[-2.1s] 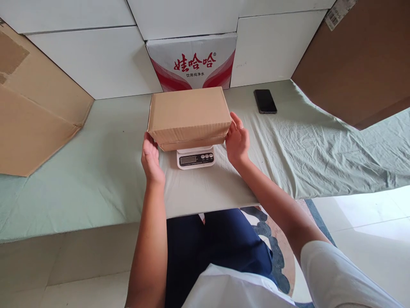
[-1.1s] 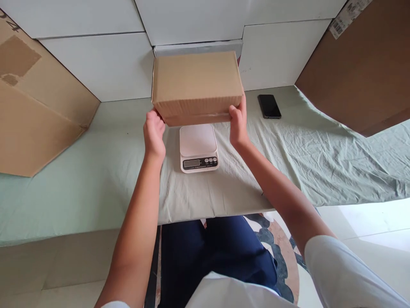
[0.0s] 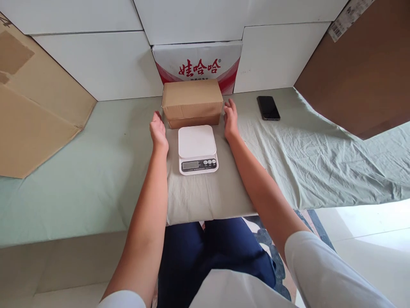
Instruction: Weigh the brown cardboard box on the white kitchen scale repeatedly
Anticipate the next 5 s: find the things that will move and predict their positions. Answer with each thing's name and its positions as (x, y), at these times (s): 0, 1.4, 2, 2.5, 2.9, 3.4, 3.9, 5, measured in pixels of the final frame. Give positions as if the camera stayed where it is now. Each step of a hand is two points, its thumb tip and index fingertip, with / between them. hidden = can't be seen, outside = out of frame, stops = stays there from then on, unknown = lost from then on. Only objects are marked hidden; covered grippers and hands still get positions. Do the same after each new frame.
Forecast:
small brown cardboard box: (193, 104) (194, 122) (194, 123) (193, 124) (193, 124) (193, 124) (193, 124) (185, 92)
left hand: (156, 119)/(157, 108) (158, 157)/(166, 139) (157, 156)/(166, 139) (152, 156)/(164, 139) (144, 155)/(154, 135) (144, 155)/(155, 135) (143, 155)/(158, 136) (151, 111)/(158, 105)
right hand: (225, 105)/(227, 98) (221, 147)/(225, 121) (221, 146)/(224, 122) (221, 147)/(222, 126) (237, 139)/(244, 120) (231, 141)/(235, 120) (228, 142)/(229, 121) (212, 104)/(220, 83)

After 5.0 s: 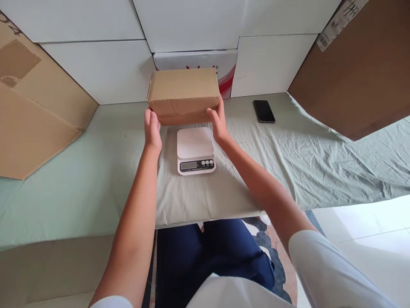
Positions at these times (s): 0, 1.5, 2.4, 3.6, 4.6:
small brown cardboard box: (184, 96) (188, 103) (193, 126) (190, 121) (192, 108)
left hand: (151, 114)/(158, 108) (158, 112)/(167, 109) (156, 158)/(164, 138) (152, 149)/(160, 129) (150, 114)/(156, 110)
right hand: (210, 107)/(217, 88) (211, 109)/(209, 100) (220, 146)/(219, 129) (217, 141)/(221, 120) (216, 114)/(223, 103)

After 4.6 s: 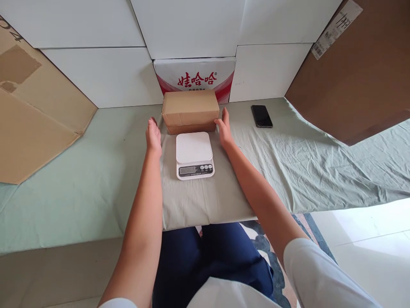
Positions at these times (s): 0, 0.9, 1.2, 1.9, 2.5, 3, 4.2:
small brown cardboard box: (191, 112) (186, 102) (191, 127) (192, 132) (192, 131) (187, 110) (188, 111)
left hand: (149, 118)/(155, 114) (149, 125)/(162, 115) (154, 168)/(162, 145) (160, 162)/(164, 142) (158, 159)/(164, 141) (155, 118)/(164, 114) (158, 121)/(167, 116)
right hand: (215, 119)/(221, 108) (209, 123)/(212, 105) (217, 159)/(221, 135) (217, 156)/(218, 140) (218, 151)/(220, 131) (207, 114)/(207, 102) (206, 122)/(208, 110)

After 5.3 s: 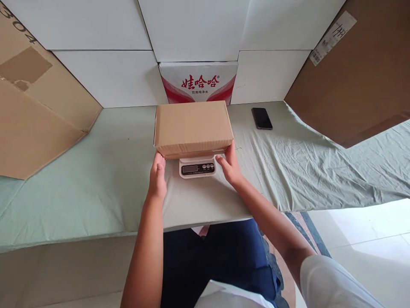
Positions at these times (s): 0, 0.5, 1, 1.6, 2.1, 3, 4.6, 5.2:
small brown cardboard box: (193, 129) (193, 132) (193, 132) (191, 107) (188, 112) (187, 106) (190, 112) (192, 113)
left hand: (158, 165)/(166, 145) (157, 163)/(165, 144) (155, 162)/(162, 142) (158, 126)/(166, 120) unknown
right hand: (216, 156)/(223, 132) (217, 153)/(221, 133) (230, 146)/(238, 128) (214, 122)/(220, 104) (211, 117)/(219, 109) (209, 128)/(212, 107) (214, 114)/(211, 107) (214, 120)/(213, 111)

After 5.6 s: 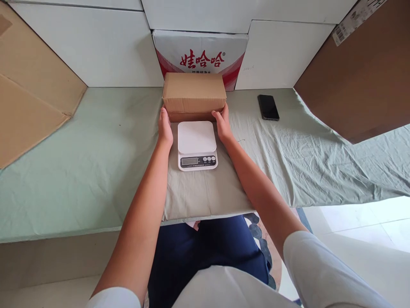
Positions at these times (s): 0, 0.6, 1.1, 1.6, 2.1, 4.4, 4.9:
small brown cardboard box: (194, 97) (189, 88) (194, 120) (196, 121) (196, 120) (191, 97) (190, 93)
left hand: (160, 107)/(169, 100) (154, 121)/(160, 105) (156, 155)/(162, 131) (155, 156)/(163, 131) unknown
right hand: (213, 108)/(217, 98) (217, 114)/(222, 94) (221, 143)/(222, 124) (224, 139)/(226, 125) (226, 137)/(226, 123) (230, 99)/(229, 97) (219, 97)/(215, 86)

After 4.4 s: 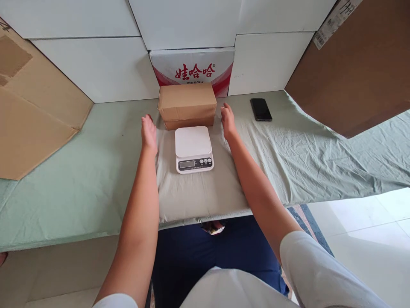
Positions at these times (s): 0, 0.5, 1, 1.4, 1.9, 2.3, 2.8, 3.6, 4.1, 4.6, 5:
small brown cardboard box: (187, 105) (185, 102) (193, 116) (193, 124) (192, 125) (190, 112) (187, 104) (187, 103) (187, 121) (190, 126) (191, 126)
left hand: (136, 117)/(149, 113) (156, 115)/(163, 108) (159, 158)/(165, 133) (157, 156)/(162, 136) (149, 155)/(154, 134) (154, 138)/(162, 122) (157, 117)/(166, 112) (157, 114)/(166, 109) (151, 162)/(158, 138) (155, 158)/(162, 137) (152, 157)/(156, 135)
right hand: (222, 105)/(222, 102) (210, 103)/(208, 94) (224, 141)/(227, 118) (219, 142)/(223, 122) (226, 138)/(229, 121) (218, 123)/(217, 112) (208, 107)/(207, 102) (209, 105)/(208, 98) (217, 146)/(219, 122) (218, 141)/(218, 124) (220, 139)/(220, 122)

